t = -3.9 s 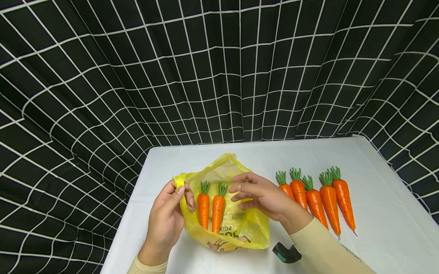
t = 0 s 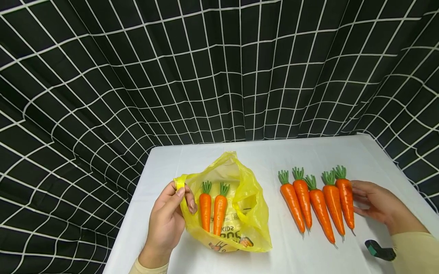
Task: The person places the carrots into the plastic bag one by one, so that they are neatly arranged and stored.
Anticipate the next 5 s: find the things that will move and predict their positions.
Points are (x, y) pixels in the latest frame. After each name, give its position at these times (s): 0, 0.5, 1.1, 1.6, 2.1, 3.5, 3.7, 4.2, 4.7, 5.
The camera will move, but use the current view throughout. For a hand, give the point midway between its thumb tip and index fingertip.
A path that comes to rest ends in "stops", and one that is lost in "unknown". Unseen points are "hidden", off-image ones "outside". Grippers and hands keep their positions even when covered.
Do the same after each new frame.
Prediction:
orange carrot with green top: (346, 198) (344, 198) (345, 199) (348, 200) (347, 198) (330, 196) (326, 198) (317, 198) (305, 208) (294, 213)
right hand: (350, 183) (349, 186) (350, 188) (351, 189) (353, 183) (334, 179) (330, 180) (321, 182) (310, 192) (298, 196)

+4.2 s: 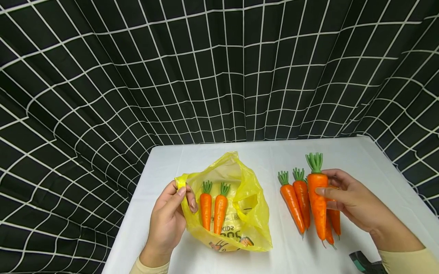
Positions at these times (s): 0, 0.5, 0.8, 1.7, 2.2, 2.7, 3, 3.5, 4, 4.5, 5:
yellow plastic bag: (232, 208) (232, 208) (231, 209) (232, 209) (230, 213) (246, 224) (241, 222) (233, 217) stops
orange carrot with green top: (318, 198) (307, 206) (296, 211) (261, 218) (246, 216) (228, 208) (220, 207) (217, 201) (217, 200) (209, 203) (214, 207)
right hand: (321, 182) (310, 192) (299, 196) (257, 202) (243, 199) (226, 193) (220, 194) (219, 188) stops

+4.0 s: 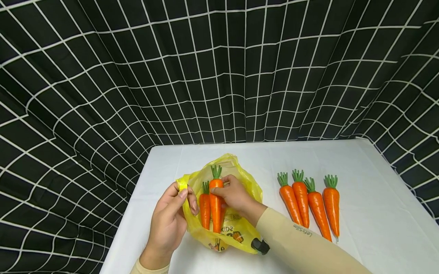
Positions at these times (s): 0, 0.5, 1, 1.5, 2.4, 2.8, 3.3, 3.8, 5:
yellow plastic bag: (232, 218) (231, 218) (233, 220) (235, 219) (237, 214) (237, 212) stops
right hand: (219, 187) (219, 189) (218, 189) (216, 186) (232, 174) (243, 171) (254, 171) (267, 173) (321, 182)

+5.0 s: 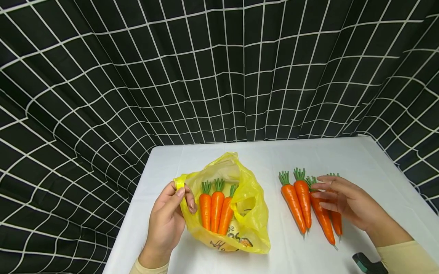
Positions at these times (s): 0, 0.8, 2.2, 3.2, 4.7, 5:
orange carrot with green top: (336, 216) (336, 216) (336, 203) (337, 196) (317, 196) (315, 198)
right hand: (322, 180) (353, 186) (342, 191) (341, 185) (320, 181) (318, 181)

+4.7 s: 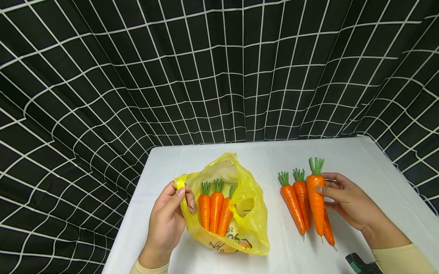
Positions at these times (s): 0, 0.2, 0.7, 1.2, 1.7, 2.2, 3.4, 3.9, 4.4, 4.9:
yellow plastic bag: hidden (236, 210) (236, 211) (235, 211) (236, 211) hidden (247, 222) (240, 221) (238, 220) (237, 219)
orange carrot with green top: (316, 198) (314, 199) (307, 201) (292, 208) (282, 210) (268, 214) (231, 207) (223, 204) (219, 204) (217, 204)
right hand: (320, 182) (317, 182) (311, 183) (296, 189) (285, 191) (269, 193) (233, 189) (227, 188) stops

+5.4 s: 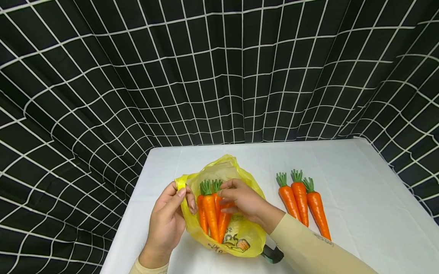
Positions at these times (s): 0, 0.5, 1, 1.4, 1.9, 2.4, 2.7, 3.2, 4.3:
right hand: (224, 191) (228, 188) (237, 183) (246, 178) (257, 173) (270, 173) (277, 174) (293, 179) (327, 184)

